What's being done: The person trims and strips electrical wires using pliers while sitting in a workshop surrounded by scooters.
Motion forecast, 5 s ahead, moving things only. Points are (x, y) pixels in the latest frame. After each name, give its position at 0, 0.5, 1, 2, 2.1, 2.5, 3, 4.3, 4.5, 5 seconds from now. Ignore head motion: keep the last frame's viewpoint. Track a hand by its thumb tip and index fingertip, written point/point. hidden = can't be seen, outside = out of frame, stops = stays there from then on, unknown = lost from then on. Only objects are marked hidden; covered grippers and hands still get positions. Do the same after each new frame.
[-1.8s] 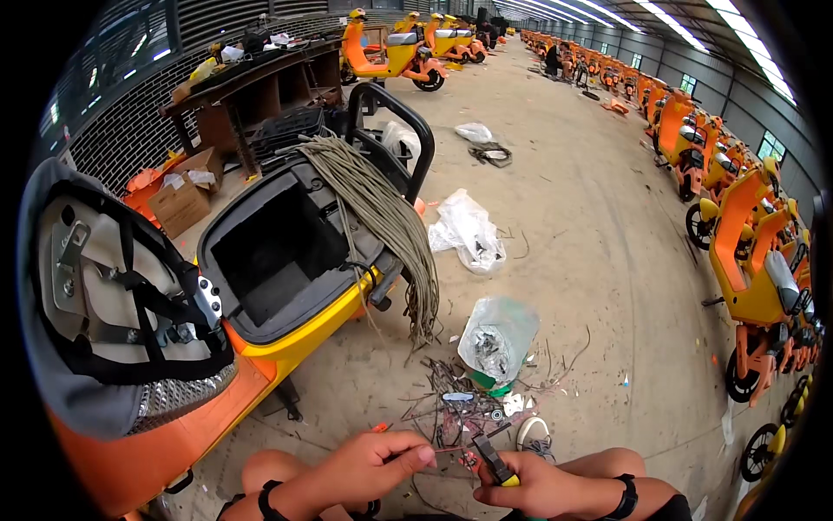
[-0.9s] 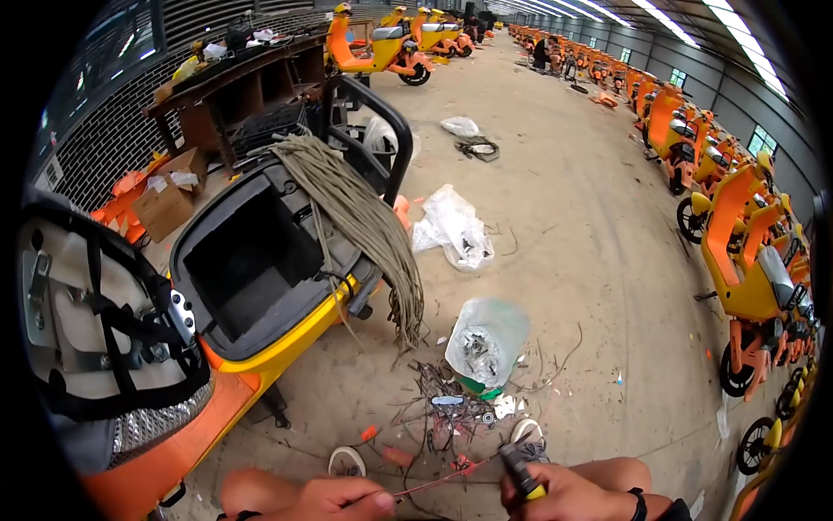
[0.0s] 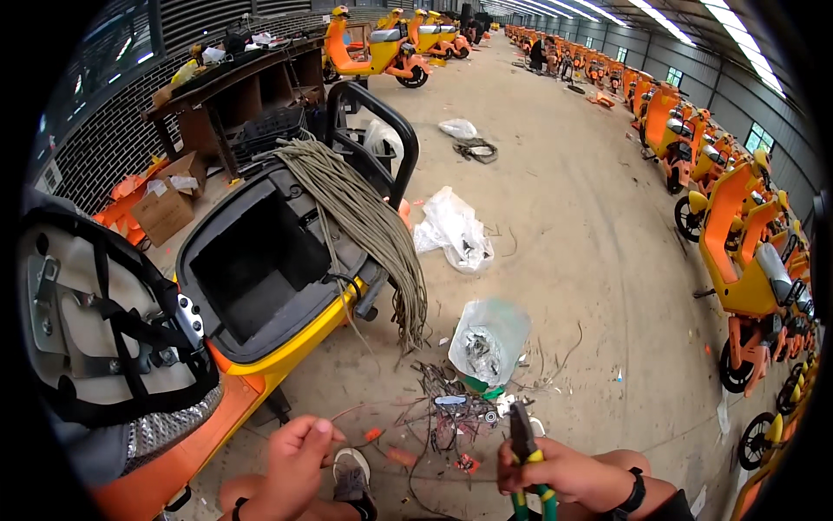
pliers with green and yellow handles: (528, 462) (469, 461) (464, 461) (488, 450) (492, 449) (495, 448) (528, 421) (477, 453) stops
thin red wire: (344, 413) (397, 393) (413, 388) (445, 434) (455, 439) (461, 434) (473, 413) (453, 445) stops
left hand: (328, 423)/(339, 441) (372, 406)/(386, 422) (389, 401)/(401, 414) (437, 428)/(438, 437) (444, 434)/(444, 443) (455, 443)/(456, 449) (444, 441)/(444, 443) (443, 446)/(445, 449) (447, 448)/(450, 448) (446, 447)/(451, 453)
right hand: (510, 484)/(504, 466) (463, 477)/(440, 436) (464, 484)/(434, 444) (459, 448)/(450, 441) (463, 444)/(456, 443) (468, 441)/(462, 442) (509, 400)/(503, 405) (467, 468)/(459, 430) (466, 471)/(462, 427) (461, 470)/(458, 447)

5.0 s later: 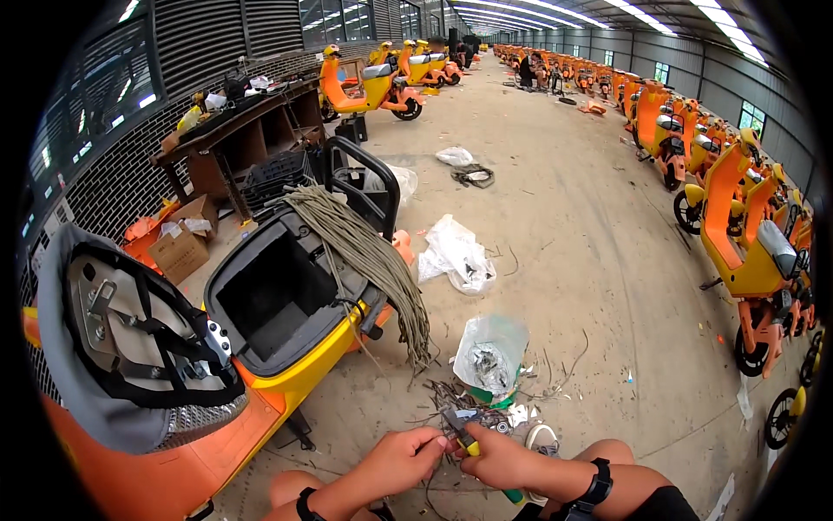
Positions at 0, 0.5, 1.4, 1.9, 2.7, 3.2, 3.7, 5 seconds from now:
pliers with green and yellow handles: (472, 447) (476, 449) (438, 441) (428, 442) (443, 429) (448, 430) (447, 424) (452, 430)
thin red wire: (450, 444) (453, 443) (431, 428) (411, 415) (424, 410) (426, 417) (426, 411) (435, 432)
left hand: (444, 443)/(450, 450) (446, 443)/(451, 449) (431, 422)/(424, 430) (405, 408)/(405, 427) (414, 407)/(412, 417) (422, 417)/(417, 422) (419, 413)/(412, 412) (409, 422)/(418, 437)
right hand: (460, 464)/(457, 445) (454, 460)/(459, 451) (432, 476)/(429, 441) (438, 490)/(429, 446) (455, 471)/(455, 459) (463, 476)/(451, 460) (459, 472)/(439, 452) (462, 467)/(449, 443)

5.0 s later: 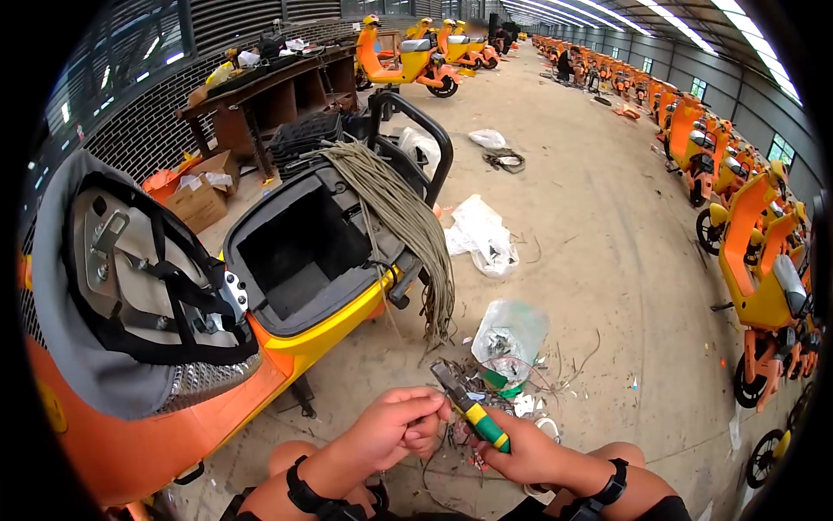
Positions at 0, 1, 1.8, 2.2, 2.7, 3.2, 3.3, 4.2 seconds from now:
thin red wire: (458, 412) (458, 392) (510, 364) (524, 354) (485, 345) (492, 352) (494, 351) (478, 343)
left hand: (436, 398)/(443, 416) (443, 395)/(437, 388) (432, 399)/(443, 404) (428, 400)/(437, 406) (433, 395)/(425, 390) (438, 398)/(440, 403) (438, 399)/(441, 404) (442, 393)/(441, 397)
right hand: (479, 451)/(468, 425) (473, 449)/(471, 426) (481, 445)/(472, 400) (477, 445)/(469, 403) (472, 441)/(472, 409) (480, 445)/(469, 406) (482, 444)/(472, 403) (480, 443)/(482, 412)

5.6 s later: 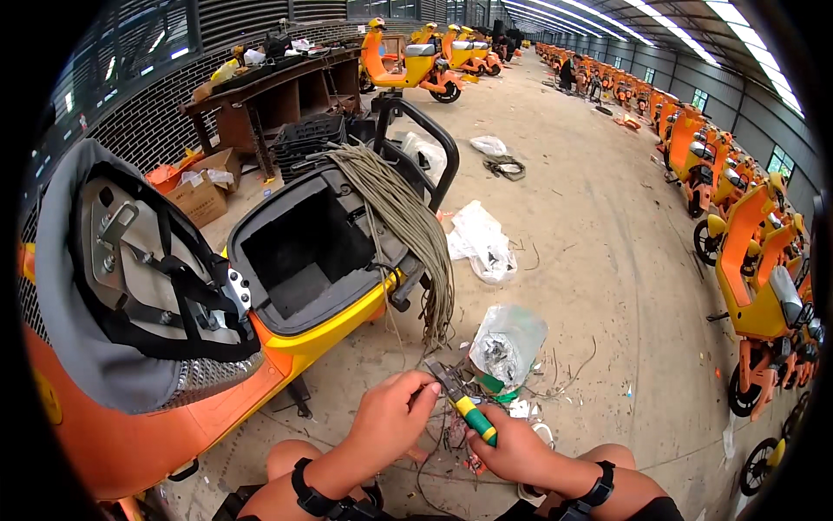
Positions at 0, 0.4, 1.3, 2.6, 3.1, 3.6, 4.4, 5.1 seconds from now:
pliers with green and yellow handles: (465, 406) (466, 411) (470, 407) (473, 420) (476, 420) (470, 407) (477, 414) (468, 409)
thin red wire: (452, 386) (452, 392) (454, 391) (453, 412) (456, 411) (455, 389) (463, 408) (454, 400)
left hand: (436, 390)/(434, 388) (437, 392)/(440, 399) (443, 393)/(439, 393) (434, 404)/(443, 425) (436, 405)/(445, 428) (443, 393)/(435, 396) (446, 396)/(454, 414) (439, 391)/(450, 406)

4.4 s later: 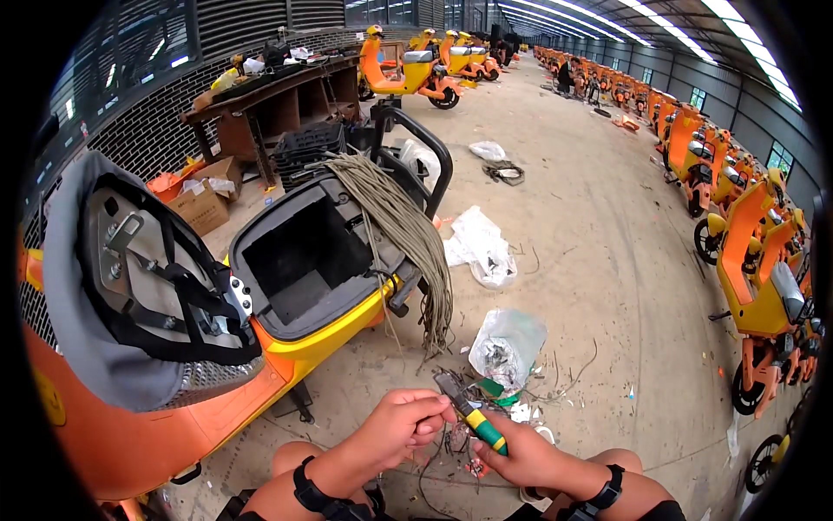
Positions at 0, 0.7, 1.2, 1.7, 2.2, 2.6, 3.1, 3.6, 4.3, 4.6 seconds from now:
thin red wire: (459, 410) (451, 403) (452, 395) (502, 346) (477, 362) (474, 356) (481, 338) (455, 385) (450, 404) (451, 404)
left hand: (442, 399)/(450, 416) (435, 394)/(447, 408) (437, 398)/(439, 410) (427, 398)/(433, 417) (449, 390)/(445, 401) (442, 389)/(443, 403) (427, 396)/(433, 411) (439, 395)/(436, 401) (430, 394)/(441, 410) (429, 393)/(441, 407)
right hand: (475, 450)/(473, 422) (472, 443)/(474, 416) (467, 444)/(472, 419) (466, 451)/(461, 417) (485, 435)/(486, 428) (473, 443)/(472, 426) (466, 447)/(462, 417) (468, 441)/(470, 419) (462, 450)/(461, 420) (462, 448)/(460, 418)

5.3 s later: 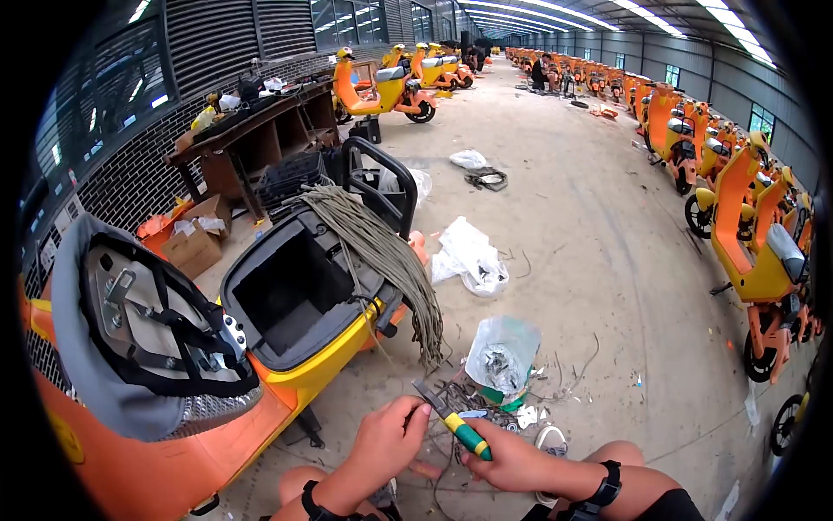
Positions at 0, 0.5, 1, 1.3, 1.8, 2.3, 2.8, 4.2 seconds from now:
left hand: (426, 412)/(422, 409) (429, 414)/(425, 413) (421, 411)/(430, 425) (418, 411)/(428, 427) (432, 410)/(428, 408) (420, 413)/(429, 428) (438, 409)/(435, 413) (440, 408)/(433, 408)

